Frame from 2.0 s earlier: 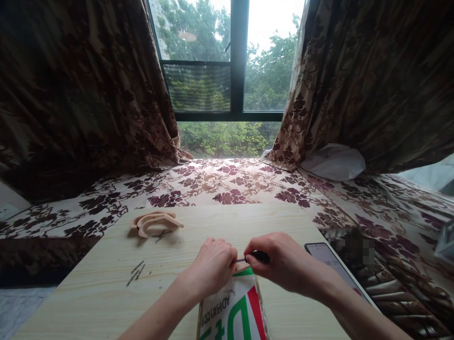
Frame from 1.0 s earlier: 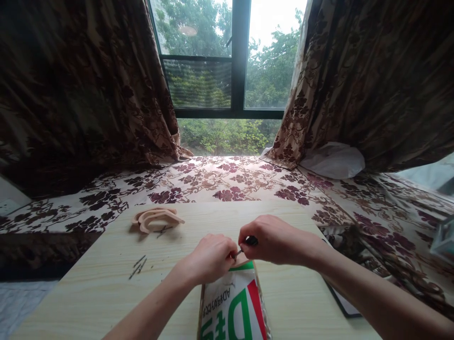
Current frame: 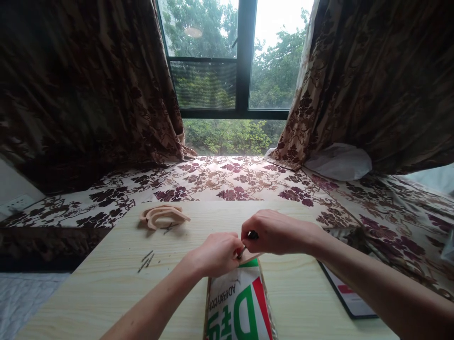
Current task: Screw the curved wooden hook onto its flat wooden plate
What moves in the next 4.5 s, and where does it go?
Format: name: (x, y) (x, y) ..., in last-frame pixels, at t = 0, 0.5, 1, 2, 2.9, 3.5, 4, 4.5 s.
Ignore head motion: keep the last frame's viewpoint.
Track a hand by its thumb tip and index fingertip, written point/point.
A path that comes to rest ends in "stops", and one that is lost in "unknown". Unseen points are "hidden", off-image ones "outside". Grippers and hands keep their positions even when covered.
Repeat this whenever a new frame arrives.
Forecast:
black-handled screwdriver: (250, 238) (246, 239) (247, 236) (244, 238) (245, 245) (240, 247) stops
curved wooden hook: (245, 256) (243, 258) (244, 256) (243, 255) (233, 257) hidden hidden hidden
left hand: (242, 260)/(235, 264) (240, 260)/(239, 262) (235, 254)/(234, 263) (232, 260)/(232, 264) (218, 258)/(218, 265) unknown
right hand: (253, 244)/(256, 251) (250, 243)/(251, 251) (251, 240)/(245, 242) (251, 238)/(244, 241) (252, 244)/(253, 251) (245, 250)/(251, 252) (248, 249)/(253, 251) (249, 252)/(250, 251)

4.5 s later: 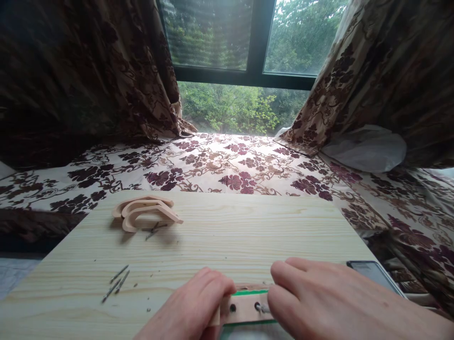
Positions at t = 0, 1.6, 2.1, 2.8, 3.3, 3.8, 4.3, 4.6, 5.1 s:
black-handled screwdriver: (266, 309) (277, 311) (280, 310) (284, 315) (282, 319) (282, 312) (285, 309) (280, 300) (278, 298)
curved wooden hook: hidden (266, 315) (269, 311) (272, 308) (271, 308) (269, 308) (271, 310) stops
right hand: (287, 323)/(296, 334) (293, 318)/(285, 321) (298, 315)/(280, 312) (308, 316)/(284, 305) (300, 326)/(287, 315) (303, 322)/(281, 304) (309, 323)/(281, 301) (299, 313)/(292, 305) (292, 310)/(293, 303)

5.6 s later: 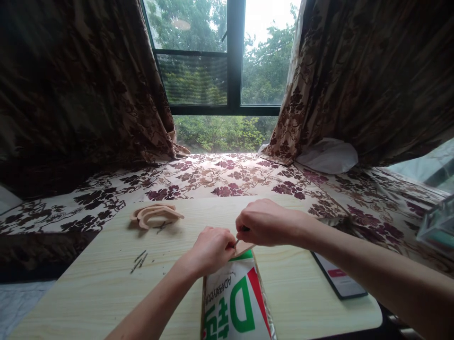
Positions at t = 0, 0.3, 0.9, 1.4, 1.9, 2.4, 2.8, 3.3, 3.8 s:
black-handled screwdriver: (242, 230) (241, 232) (237, 233) (237, 232) (236, 229) (235, 228) (244, 229) (283, 251) (285, 272)
curved wooden hook: (240, 248) (240, 248) (240, 249) (241, 248) (240, 248) (240, 248) (240, 247) (231, 253) (230, 264)
flat board with white, green and red print: (234, 295) (234, 295) (234, 295) (234, 295) (234, 295) (234, 295) (234, 295) (234, 295) (234, 311)
left hand: (233, 246)/(229, 258) (231, 249)/(231, 258) (235, 247)/(233, 257) (238, 247)/(232, 256) (233, 248)/(230, 256) (233, 247)/(230, 255) (231, 250)/(233, 257) (209, 244)/(202, 222) (216, 284)/(202, 256)
right hand: (244, 233)/(249, 237) (241, 234)/(249, 237) (243, 234)/(247, 237) (244, 236)/(244, 238) (238, 233)/(238, 231) (238, 232)/(237, 229) (251, 234)/(250, 232) (268, 252)/(273, 252) (261, 269)/(259, 246)

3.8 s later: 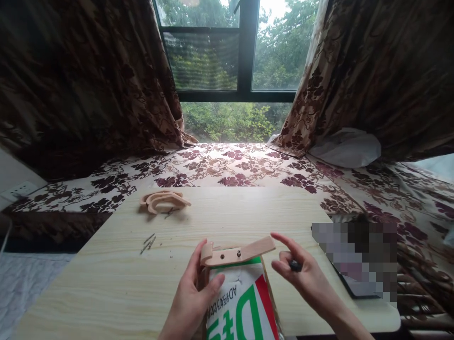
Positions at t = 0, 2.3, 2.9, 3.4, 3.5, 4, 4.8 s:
black-handled screwdriver: (294, 265) (265, 259) (260, 251) (275, 246) (277, 245) (256, 244) (244, 241)
curved wooden hook: (236, 253) (232, 252) (245, 254) (243, 251) (243, 251) (242, 256) (240, 257)
right hand: (268, 260)/(266, 237) (248, 247)/(254, 246) (254, 251)/(255, 242) (274, 256)/(268, 238) (283, 257)/(270, 246) (262, 245)/(257, 247) (243, 241)/(242, 246)

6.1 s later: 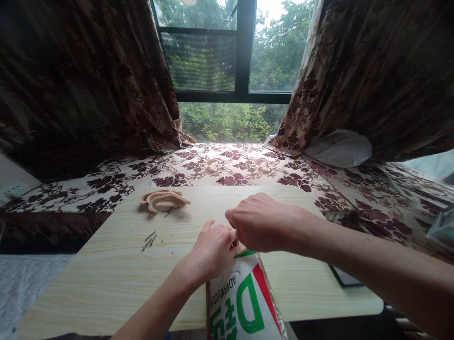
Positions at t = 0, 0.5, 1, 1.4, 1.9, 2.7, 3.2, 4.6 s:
black-handled screwdriver: (238, 232) (239, 230) (238, 231) (238, 232) (239, 228) (247, 228) (251, 227) hidden
right hand: (245, 229)/(244, 233) (245, 231)/(243, 232) (243, 230)/(245, 235) (244, 231)/(246, 232) (245, 230)/(240, 225) (243, 232)/(247, 235) (250, 228)/(255, 233) unknown

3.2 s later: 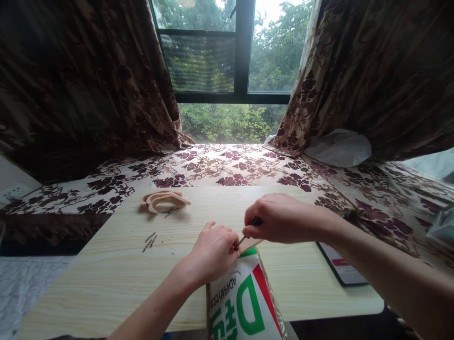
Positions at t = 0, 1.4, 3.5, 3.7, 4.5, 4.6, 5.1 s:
black-handled screwdriver: (251, 227) hidden hidden hidden (284, 236) (290, 236) (278, 243)
flat board with white, green and red print: (240, 293) hidden hidden hidden (240, 280) stops

